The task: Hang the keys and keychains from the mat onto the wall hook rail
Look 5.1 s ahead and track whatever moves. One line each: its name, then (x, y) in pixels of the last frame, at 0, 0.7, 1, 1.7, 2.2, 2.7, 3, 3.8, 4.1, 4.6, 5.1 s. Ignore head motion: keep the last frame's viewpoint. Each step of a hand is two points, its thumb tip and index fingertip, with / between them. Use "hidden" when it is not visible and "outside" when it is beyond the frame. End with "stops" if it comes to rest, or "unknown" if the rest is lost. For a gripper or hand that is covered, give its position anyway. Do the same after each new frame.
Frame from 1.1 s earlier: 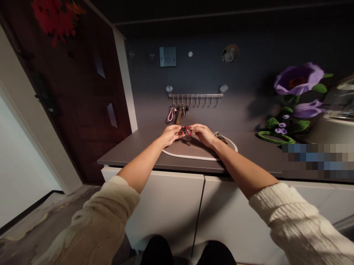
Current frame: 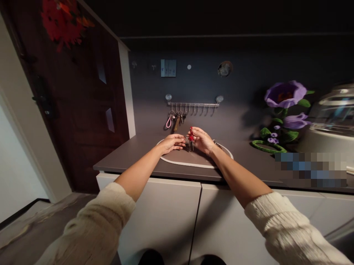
keys with red keychain: (191, 138) (193, 135) (193, 124) (190, 116) (190, 118) stops
right hand: (192, 131)/(192, 129) (193, 130)/(193, 126) (191, 120)/(194, 119) (189, 110)/(192, 111) (189, 114)/(190, 114) (189, 117)/(191, 117) (191, 120)/(192, 118) (187, 143)/(187, 143) (185, 143)/(186, 143) (186, 140)/(186, 141) (183, 137)/(184, 137)

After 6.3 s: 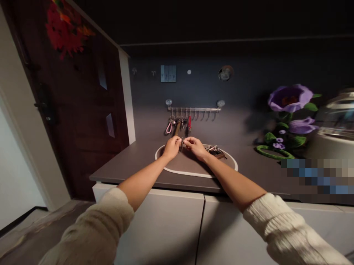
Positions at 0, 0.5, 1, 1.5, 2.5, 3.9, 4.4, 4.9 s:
small silver key set: (183, 144) (189, 137) (197, 123) stops
left hand: (180, 140)/(182, 142) (181, 142)/(182, 145) (181, 143)/(182, 146) (181, 142)/(182, 146) (182, 145)/(182, 148) (197, 148)/(197, 148) (197, 146)/(198, 146) (199, 142)/(200, 143)
right hand: (183, 141)/(185, 142) (190, 134)/(191, 137) (198, 118)/(197, 119) (197, 117)/(197, 118) (200, 126)/(201, 125) (208, 146)/(206, 146) (207, 146)/(204, 145) (204, 145)/(202, 144)

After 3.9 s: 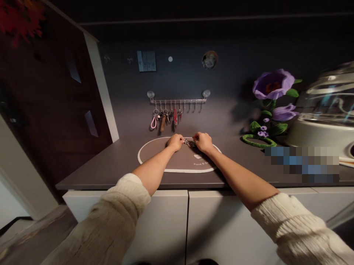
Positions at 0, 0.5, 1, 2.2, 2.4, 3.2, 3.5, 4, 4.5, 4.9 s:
silver keys on ring: (187, 142) (188, 140) (187, 140) (187, 135) (187, 134) (186, 113) (184, 113) (185, 116) stops
left hand: (184, 141)/(184, 141) (184, 139)/(185, 140) (185, 135)/(186, 136) (186, 131)/(187, 131) (185, 130)/(187, 130) (181, 137)/(184, 139) (181, 137)/(184, 139) (181, 137)/(183, 139) (181, 137)/(184, 139) (184, 137)/(187, 139)
right hand: (195, 138)/(193, 138) (194, 138)/(192, 138) (191, 138)/(189, 137) (189, 131)/(190, 133) (190, 130)/(191, 131) (188, 108)/(188, 108) (188, 108)/(188, 107) (187, 112)/(187, 112) (188, 116)/(188, 115) (192, 117)/(192, 116)

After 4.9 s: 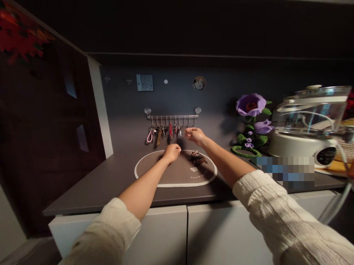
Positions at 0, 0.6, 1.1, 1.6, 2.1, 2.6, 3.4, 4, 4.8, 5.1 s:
key bunch with black fob: (194, 157) (194, 157) (194, 157) (194, 158) (193, 159) (194, 155) (192, 153) (190, 153) (189, 138) (187, 129)
left hand: (179, 151)/(181, 152) (185, 154)/(187, 155) (186, 156)/(187, 157) (185, 156)/(186, 156) (186, 154)/(188, 154) (191, 152)/(191, 152) (186, 144)/(187, 145) (188, 144)/(187, 145) (178, 141)/(181, 145) (177, 142)/(179, 147)
right hand: (186, 132)/(186, 130) (193, 144)/(194, 144) (198, 153)/(199, 154) (197, 155)/(199, 157) (194, 150)/(197, 152) (194, 146)/(196, 148) (193, 147)/(193, 149) (192, 147)/(192, 147) (190, 130)/(192, 132) (187, 124)/(187, 124)

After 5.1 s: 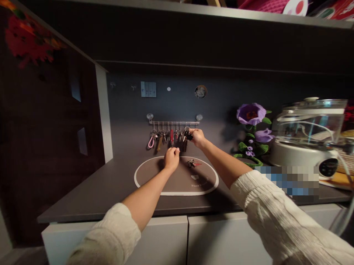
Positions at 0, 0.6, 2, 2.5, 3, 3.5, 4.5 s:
left hand: (178, 148)/(180, 153) (178, 148)/(180, 153) (178, 149)/(180, 154) (178, 150)/(179, 155) (179, 151)/(180, 156) (181, 154)/(181, 158) (182, 155)/(182, 157)
right hand: (188, 130)/(188, 131) (188, 129)/(188, 129) (187, 135)/(188, 136) (188, 141)/(188, 140) (189, 156)/(189, 156) (193, 159)/(191, 160) (188, 154)/(188, 154)

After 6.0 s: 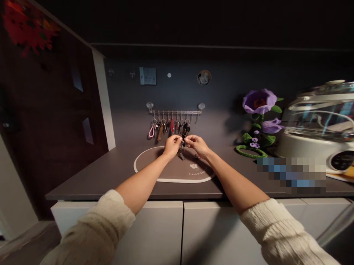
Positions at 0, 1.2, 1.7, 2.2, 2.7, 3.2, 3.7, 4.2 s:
dark keys on ring: (183, 145) (195, 124) (193, 125) (193, 127) stops
left hand: (182, 138)/(182, 139) (180, 141)/(181, 145) (180, 141)/(181, 145) (180, 141)/(181, 145) (181, 142)/(182, 146) (186, 149)/(187, 150) stops
right hand: (185, 139)/(186, 140) (197, 119)/(197, 120) (195, 120)/(194, 120) (193, 123)/(194, 124) (197, 127)/(198, 127) (198, 150)/(198, 148) (197, 159)/(194, 157) (195, 157)/(194, 157)

